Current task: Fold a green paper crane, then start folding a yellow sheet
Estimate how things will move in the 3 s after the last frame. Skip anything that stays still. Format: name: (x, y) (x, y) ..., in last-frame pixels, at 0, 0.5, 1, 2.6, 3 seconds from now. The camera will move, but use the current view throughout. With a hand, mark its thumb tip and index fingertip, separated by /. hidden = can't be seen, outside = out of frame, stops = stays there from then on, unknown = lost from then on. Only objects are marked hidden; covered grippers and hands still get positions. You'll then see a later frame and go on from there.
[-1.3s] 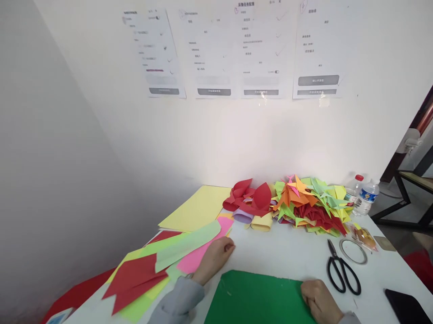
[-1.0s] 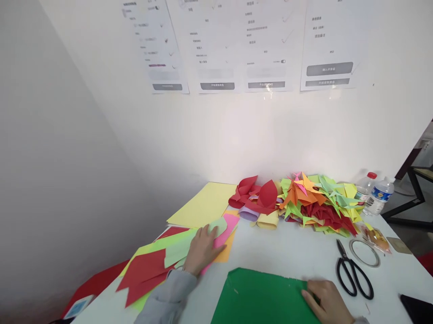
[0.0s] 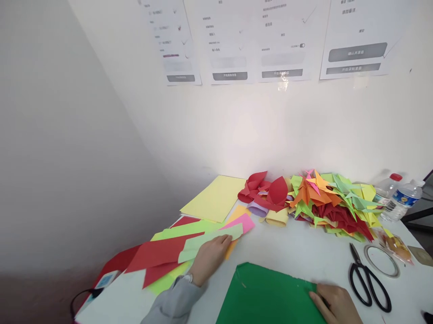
stack of colored paper strips: (188, 248) (189, 249) (190, 247) (199, 261) (201, 269)
left hand: (222, 247)/(232, 243) (241, 237)/(239, 229) (226, 223)/(226, 233) (199, 247)/(187, 238) (204, 261)/(202, 255)

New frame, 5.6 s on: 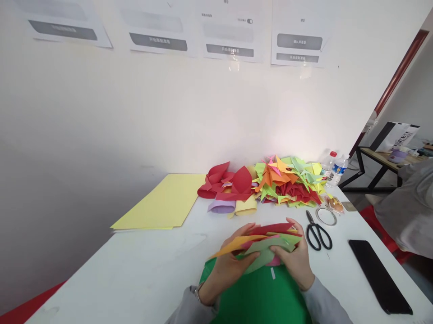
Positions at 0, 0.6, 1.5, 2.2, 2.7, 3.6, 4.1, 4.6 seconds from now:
stack of colored paper strips: (262, 247) (262, 244) (248, 239) (249, 235) (263, 235) (252, 255) (246, 243) (251, 243)
right hand: (271, 244)/(285, 219) (268, 240)/(276, 222) (265, 248)/(269, 225) (274, 258)/(281, 218) (287, 247)/(285, 235) (277, 246)/(275, 234) (275, 240)/(280, 223) (283, 251)/(294, 220)

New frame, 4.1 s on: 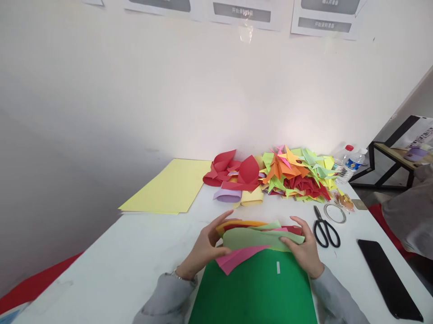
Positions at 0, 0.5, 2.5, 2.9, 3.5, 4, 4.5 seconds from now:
stack of colored paper strips: (256, 241) (261, 242) (96, 261) (94, 270) (105, 264) stops
small white paper scrap: (278, 267) (278, 267) (261, 265) (258, 265) hidden hidden hidden
left hand: (232, 248)/(234, 211) (232, 245)/(232, 219) (85, 267)/(60, 262) (115, 271)/(111, 264) (181, 244)/(188, 249) (156, 229)/(154, 235) (183, 210)/(182, 213)
right hand: (283, 236)/(289, 219) (291, 248)/(304, 217) (264, 261)/(263, 270) (258, 261)/(258, 270) (258, 264)/(254, 258) (264, 252)/(260, 250) (265, 254)/(259, 255)

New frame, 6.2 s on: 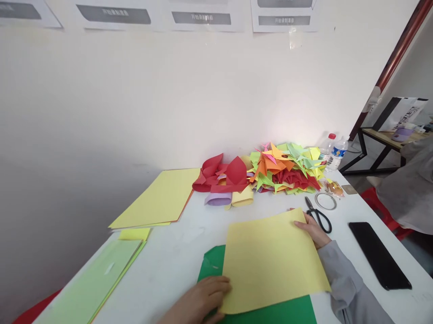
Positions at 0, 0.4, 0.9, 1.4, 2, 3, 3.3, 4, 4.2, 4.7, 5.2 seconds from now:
yellow paper sheet: (272, 259) (270, 264) (271, 260) (267, 261) (263, 247) stops
right hand: (294, 222)/(289, 212) (293, 220)/(287, 217) (292, 221)/(286, 218) (305, 218)/(304, 204) (285, 256)/(281, 238) (286, 249)/(282, 242) stops

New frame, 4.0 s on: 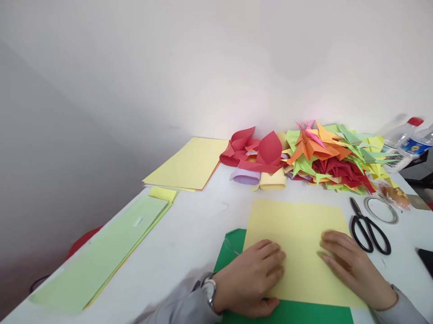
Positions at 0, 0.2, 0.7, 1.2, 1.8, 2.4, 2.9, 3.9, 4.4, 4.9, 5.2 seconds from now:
yellow paper sheet: (300, 249) (300, 249) (299, 250) (299, 250) (299, 247) (299, 246) (300, 246) (296, 240) (297, 240) (303, 237) (304, 232)
left hand: (280, 303)/(285, 277) (279, 302)/(284, 278) (279, 302)/(284, 277) (278, 301)/(280, 278) (278, 291)/(279, 281) (279, 290)/(277, 282) (281, 299)/(277, 279) (277, 290)/(278, 278) unknown
right hand: (325, 257)/(319, 247) (325, 257)/(318, 247) (324, 257)/(318, 248) (325, 257)/(319, 247) (326, 270)/(318, 251) (337, 302)/(319, 271) (334, 294)/(320, 271) (345, 248)/(338, 247) (346, 239)/(339, 243) (351, 232)/(344, 231) (356, 226)/(351, 235)

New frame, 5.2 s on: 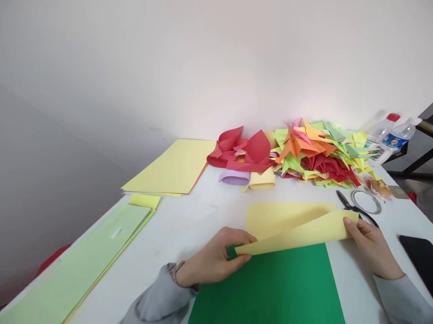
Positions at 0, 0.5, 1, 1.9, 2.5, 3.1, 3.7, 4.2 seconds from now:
left hand: (249, 255)/(255, 253) (242, 219)/(232, 232) (254, 253)/(266, 241) (274, 268)/(276, 228) stops
right hand: (343, 219)/(340, 228) (336, 224)/(338, 235) (334, 227)/(342, 243) (336, 224)/(340, 218) (333, 229)/(335, 220) (331, 230)/(335, 221) stops

